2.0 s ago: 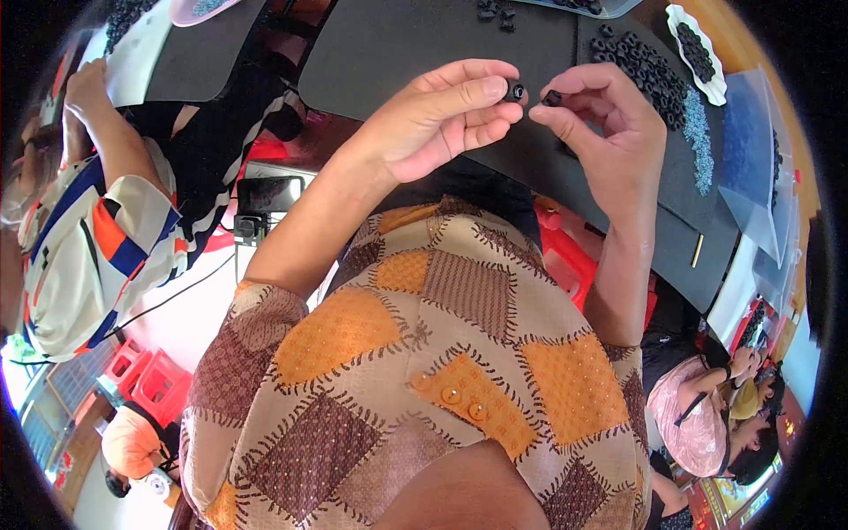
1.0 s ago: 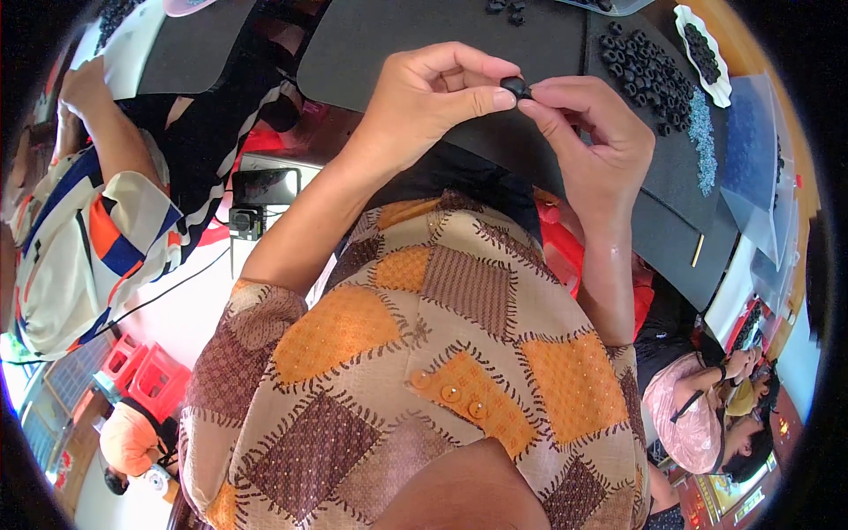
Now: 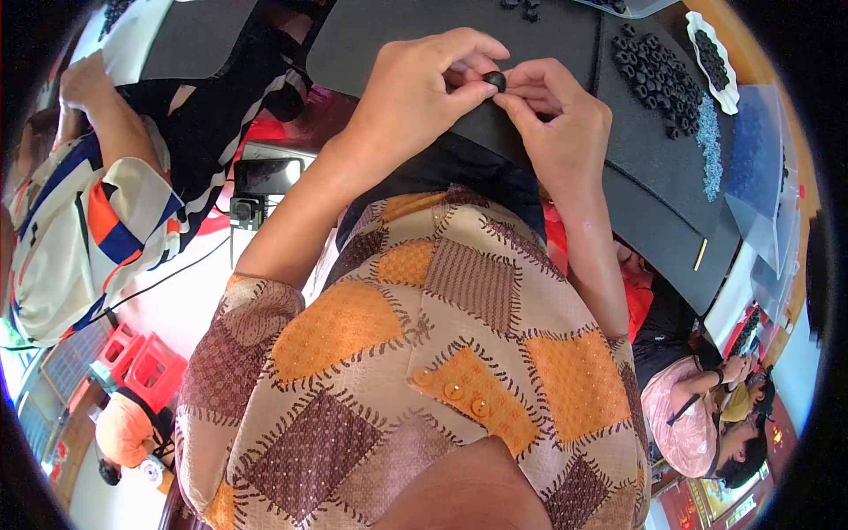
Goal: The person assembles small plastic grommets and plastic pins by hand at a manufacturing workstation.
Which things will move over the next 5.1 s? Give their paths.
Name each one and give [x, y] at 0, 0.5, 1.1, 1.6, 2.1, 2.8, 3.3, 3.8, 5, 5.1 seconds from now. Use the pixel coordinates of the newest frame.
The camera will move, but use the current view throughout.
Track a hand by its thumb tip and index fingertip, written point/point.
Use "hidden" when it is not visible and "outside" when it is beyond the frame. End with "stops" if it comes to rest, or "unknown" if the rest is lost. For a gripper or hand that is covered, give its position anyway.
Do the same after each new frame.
black plastic grommet: [494, 81] [498, 91] [501, 91] [503, 91] [506, 91] [546, 86] [553, 106] [563, 111] [548, 89] [548, 89]
left hand: [490, 88]/[501, 57] [497, 94]/[515, 53] [496, 101]/[494, 78] [487, 94]/[483, 80] [498, 100]/[497, 80] [521, 73]/[537, 80] [540, 92]/[545, 98] [546, 93]/[560, 104] [526, 83]/[546, 83] [526, 85]/[545, 83]
right hand: [501, 93]/[513, 80] [509, 98]/[515, 81] [535, 37]/[546, 11] [425, 34]/outside [528, 111]/[522, 59] [535, 102]/[547, 69] [538, 118]/[553, 83] [528, 124]/[541, 74] [557, 112]/[573, 95] [559, 110]/[575, 97]

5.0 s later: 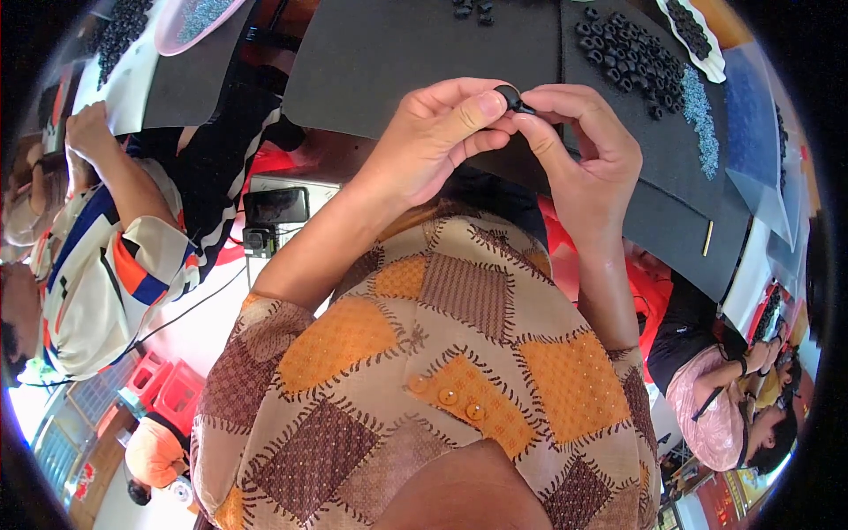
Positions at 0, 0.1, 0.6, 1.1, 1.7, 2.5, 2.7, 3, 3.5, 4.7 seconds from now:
black plastic grommet: [507, 98] [507, 98] [504, 100] [501, 104] [499, 98] [468, 105] [467, 107] [460, 108] [468, 113] [503, 110]
left hand: [482, 96]/[506, 92] [482, 99]/[505, 92] [496, 106]/[501, 93] [495, 110]/[498, 99] [478, 95]/[494, 103] [462, 115]/[459, 91] [461, 117]/[458, 96] [460, 120]/[461, 100] [460, 123]/[460, 101] [480, 109]/[493, 113]
right hand: [518, 120]/[529, 101] [520, 118]/[532, 101] [522, 122]/[530, 110] [523, 126]/[527, 113] [511, 122]/[520, 105] [475, 106]/[480, 89] [474, 113]/[479, 96] [470, 114]/[480, 106] [443, 35]/outside [492, 127]/[499, 90]

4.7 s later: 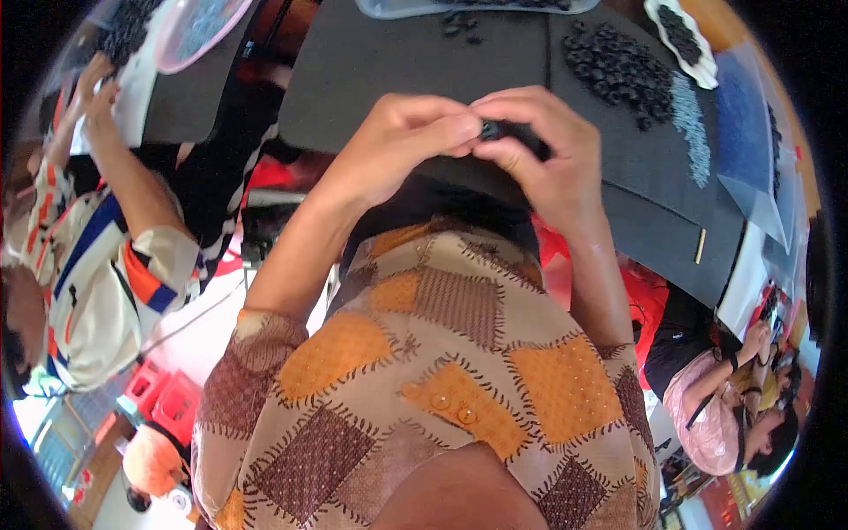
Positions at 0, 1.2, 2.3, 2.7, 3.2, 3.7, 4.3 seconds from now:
black plastic grommet: [489, 130] hidden [601, 142] [594, 147] [588, 146] [583, 141] [581, 142]
bunch of black plastic grommets: hidden outside outside outside outside [508, 22] [493, 34]
left hand: [468, 129]/[481, 132] [501, 105]/[505, 109] [456, 68]/[459, 31] [476, 74]/[487, 42] outside [505, 24]/outside outside
right hand: [478, 146]/[484, 111] [660, 157]/[665, 148] [597, 151]/[608, 138] [591, 156]/[602, 144] [584, 155]/[594, 141] stops

